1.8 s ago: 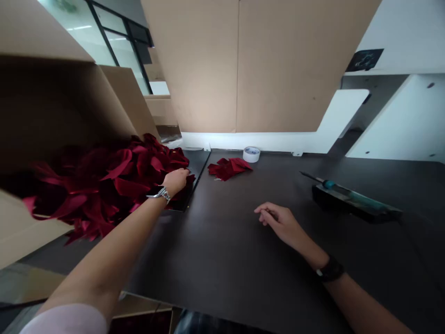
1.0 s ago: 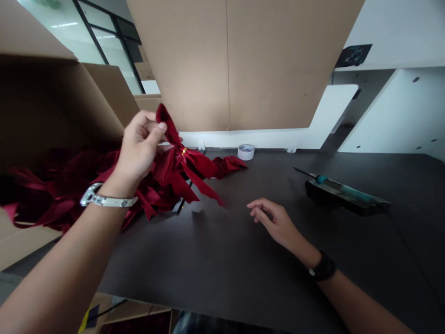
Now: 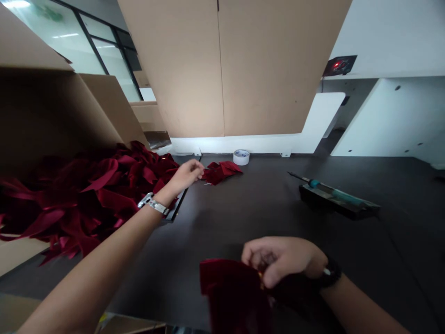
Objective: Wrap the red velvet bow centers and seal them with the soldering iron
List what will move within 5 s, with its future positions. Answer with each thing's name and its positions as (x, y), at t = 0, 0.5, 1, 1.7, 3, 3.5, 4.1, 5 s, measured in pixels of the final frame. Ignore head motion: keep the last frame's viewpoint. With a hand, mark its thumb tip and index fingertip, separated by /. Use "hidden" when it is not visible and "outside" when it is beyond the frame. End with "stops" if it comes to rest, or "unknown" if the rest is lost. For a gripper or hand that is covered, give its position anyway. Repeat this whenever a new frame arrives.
red velvet bow: (247, 283) (244, 256) stops
short red velvet strip: hidden hidden hidden (209, 164) (245, 211) (241, 218) (241, 216) (244, 213)
left hand: (199, 169)/(201, 169) (187, 177)/(190, 171) (195, 169)/(199, 169) (201, 164)/(200, 163) (240, 209)/(243, 218) (241, 210)/(247, 216) (242, 212)/(240, 212) (244, 219)/(243, 220)
right hand: (269, 288)/(249, 275) (241, 253)/(233, 247) (239, 256)/(233, 249) (239, 243)/(235, 239) (251, 210)/(249, 199) (247, 214)/(247, 212) (249, 215)/(250, 215) (248, 211)/(248, 210)

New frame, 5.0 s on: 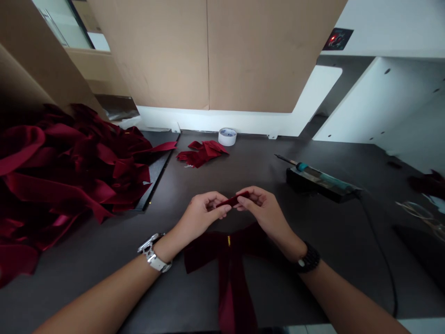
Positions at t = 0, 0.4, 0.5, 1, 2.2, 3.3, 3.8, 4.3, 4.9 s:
red velvet bow: (229, 247) (229, 247) (229, 247) (229, 247) (225, 231) (227, 222) (229, 218) (235, 222) (233, 222)
short red velvet strip: (232, 200) (233, 199) (233, 199) (236, 203) (231, 217) (232, 205) (232, 205) (233, 200) (231, 202)
left hand: (231, 208)/(229, 208) (230, 207)/(227, 208) (230, 206)/(227, 209) (234, 210)/(231, 215) (223, 226)/(223, 217) (229, 222)/(222, 209) (226, 221)/(224, 207) (228, 220)/(235, 213) (225, 218)/(234, 214)
right hand: (236, 198)/(236, 197) (239, 195)/(240, 191) (240, 194)/(241, 188) (242, 190)/(237, 207) (230, 221)/(228, 221) (230, 207)/(234, 211) (229, 204)/(234, 210) (231, 206)/(238, 210) (229, 207)/(234, 212)

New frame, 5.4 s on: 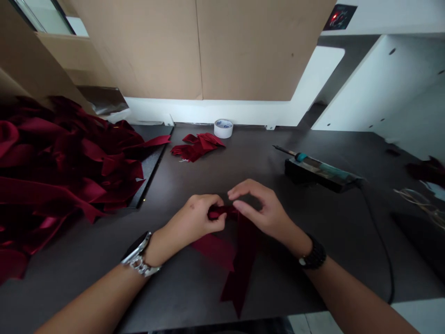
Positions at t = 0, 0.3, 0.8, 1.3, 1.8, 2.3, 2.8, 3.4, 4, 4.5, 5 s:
red velvet bow: (229, 218) (226, 222) (224, 226) (223, 228) (220, 216) (222, 219) (222, 222) (223, 221) (227, 217) (228, 212) (229, 212)
left hand: (221, 214)/(223, 213) (224, 210)/(223, 215) (229, 207)/(222, 212) (227, 213)/(223, 214) (222, 199)/(215, 206) (229, 208)/(223, 210) (227, 214)/(222, 217) (226, 215)/(226, 218) (232, 210)/(230, 212) (231, 209)/(223, 209) (227, 209)/(217, 208)
right hand: (232, 204)/(230, 200) (226, 215)/(224, 213) (228, 210)/(226, 215) (228, 216)/(227, 218) (229, 210)/(222, 210) (227, 213)/(229, 218) (225, 216)/(231, 216) (227, 211)/(232, 212) (229, 209)/(234, 213) (229, 207)/(234, 210) (233, 199)/(234, 204)

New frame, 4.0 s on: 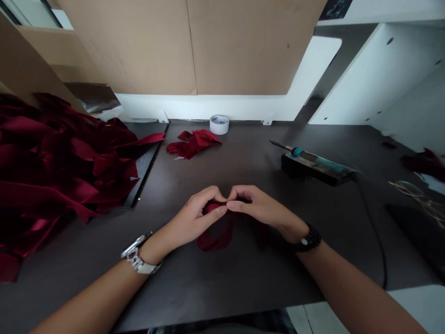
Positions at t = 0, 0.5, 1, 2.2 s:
red velvet bow: (222, 213) (223, 209) (224, 209) (216, 197)
teal soldering iron on black stand: (316, 165) (316, 165) (316, 165) (366, 198)
left hand: (227, 207)/(225, 209) (226, 206)/(218, 206) (222, 206)/(212, 205) (208, 194)/(203, 196)
right hand: (224, 206)/(229, 209) (223, 204)/(230, 207) (227, 196)/(229, 201) (314, 192)/(326, 183)

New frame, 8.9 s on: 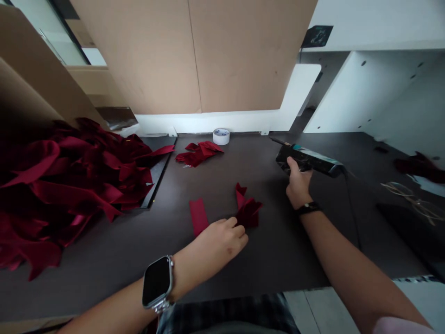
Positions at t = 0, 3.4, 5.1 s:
left hand: (238, 242)/(237, 248) (131, 164)/(132, 157) (172, 182)/(174, 179)

